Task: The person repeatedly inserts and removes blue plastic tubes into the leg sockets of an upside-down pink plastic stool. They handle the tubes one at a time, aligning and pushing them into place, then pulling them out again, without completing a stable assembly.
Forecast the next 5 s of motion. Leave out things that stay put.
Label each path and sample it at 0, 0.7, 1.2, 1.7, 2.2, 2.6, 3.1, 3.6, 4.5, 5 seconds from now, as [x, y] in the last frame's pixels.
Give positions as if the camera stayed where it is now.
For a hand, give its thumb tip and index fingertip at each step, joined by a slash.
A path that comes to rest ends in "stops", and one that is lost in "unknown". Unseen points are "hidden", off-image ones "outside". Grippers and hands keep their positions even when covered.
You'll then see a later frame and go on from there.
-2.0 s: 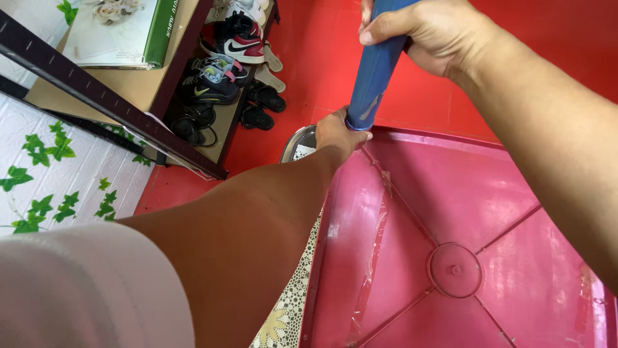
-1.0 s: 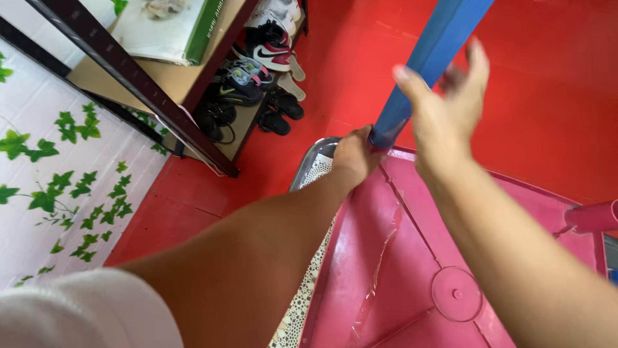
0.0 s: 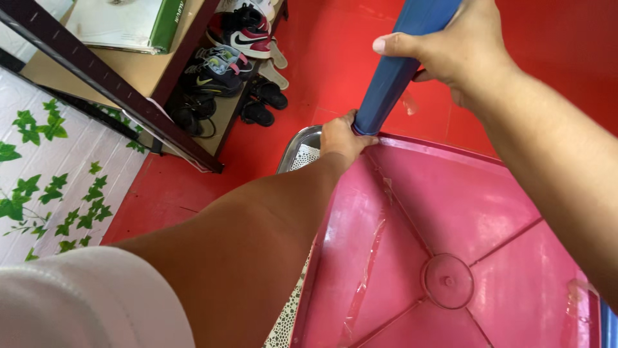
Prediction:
blue plastic tube leg: [404, 50] [399, 41] [414, 31] hidden outside outside outside outside outside outside
left hand: [376, 143]/[358, 112] [375, 139]/[358, 108] [374, 135]/[357, 105] [368, 69]/[346, 67] outside outside outside outside outside outside
right hand: [386, 46]/[424, 12] [394, 39]/[396, 25] [407, 11]/outside outside outside outside outside outside outside outside

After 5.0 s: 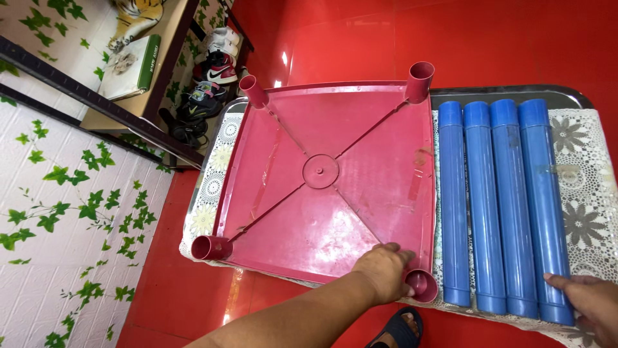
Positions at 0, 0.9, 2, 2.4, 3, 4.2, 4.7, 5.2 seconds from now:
blue plastic tube leg: [545, 205] [607, 154] outside outside outside outside outside outside
left hand: [411, 296]/[411, 253] [393, 230]/[394, 190] outside outside outside outside [426, 53]/outside [427, 163]/[425, 106]
right hand: [551, 280]/[564, 293] outside outside outside outside outside outside [526, 230]/[572, 213]

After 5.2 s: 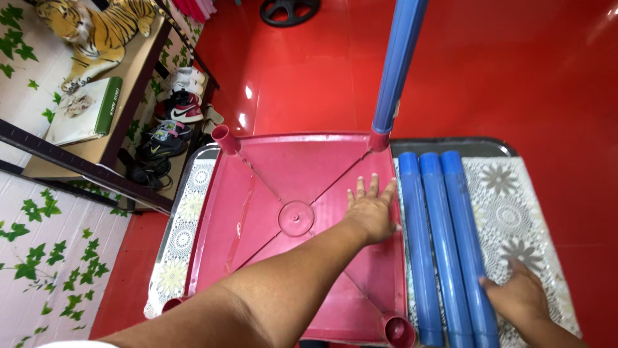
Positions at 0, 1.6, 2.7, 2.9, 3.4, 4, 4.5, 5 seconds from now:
blue plastic tube leg: [467, 246] hidden [138, 51] [140, 49] [154, 51] [155, 47] [166, 65] [166, 65]
left hand: [399, 230]/[393, 177] [343, 160]/[321, 89] [197, 83]/[189, 67] [196, 79]/[185, 68] [194, 74]/[181, 52] [199, 77]/[177, 65] [212, 93]/[158, 56] [314, 196]/[297, 129]

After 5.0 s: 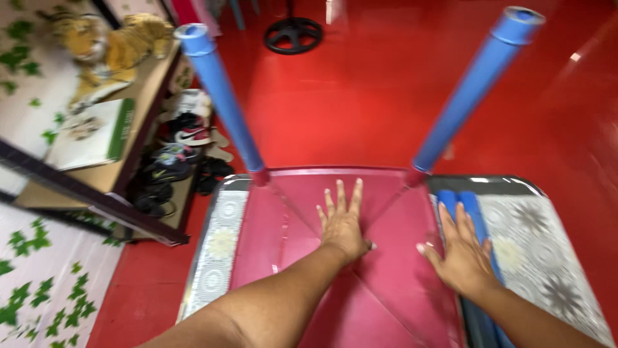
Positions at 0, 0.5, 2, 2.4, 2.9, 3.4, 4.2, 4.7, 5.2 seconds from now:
blue plastic tube leg: [483, 246] [483, 246] outside [538, 199] [247, 303] outside outside outside outside
left hand: [375, 248]/[357, 178] [489, 329]/[495, 251] [617, 291]/outside [506, 281]/[491, 213] outside/[235, 318] outside outside outside outside
right hand: [419, 249]/[444, 205] outside/[541, 332] outside outside outside/[202, 279] outside outside outside outside

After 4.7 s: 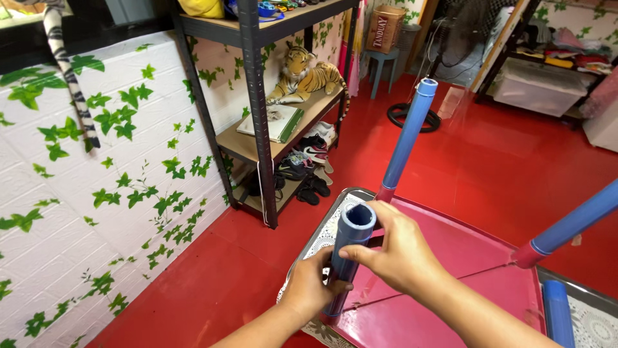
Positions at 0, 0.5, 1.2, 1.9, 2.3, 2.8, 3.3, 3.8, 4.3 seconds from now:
blue plastic tube leg: [346, 261] [332, 269] stops
blue plastic tube leg: [558, 315] [558, 315] [558, 315] [558, 315] outside outside outside outside outside
left hand: [351, 288]/[342, 253] [360, 302]/[309, 239] outside/[551, 318] outside outside outside outside outside outside
right hand: [341, 255]/[354, 210] [411, 310]/[441, 223] outside outside outside outside outside outside outside

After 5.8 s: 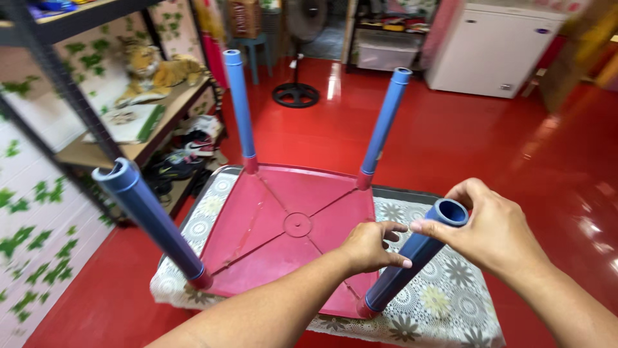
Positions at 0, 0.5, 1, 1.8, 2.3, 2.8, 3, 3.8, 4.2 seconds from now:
blue plastic tube leg: [413, 257] [410, 258] [410, 259] [402, 262] [400, 246] [409, 256] [408, 251] [403, 261] [409, 257]
left hand: [408, 269]/[403, 229] [416, 273]/[406, 237] [418, 272]/[408, 234] [412, 277]/[415, 238] [419, 269]/[405, 240] [424, 292]/[408, 247] [427, 285]/[404, 247] [415, 291]/[405, 254] [417, 291]/[412, 262]
right hand: [415, 225]/[455, 206] [427, 240]/[423, 209] [431, 239]/[426, 208] [414, 245]/[424, 213] [400, 253]/[411, 208] [405, 256]/[416, 230] [395, 246]/[419, 234] [400, 246]/[409, 224] [407, 215]/[427, 209]

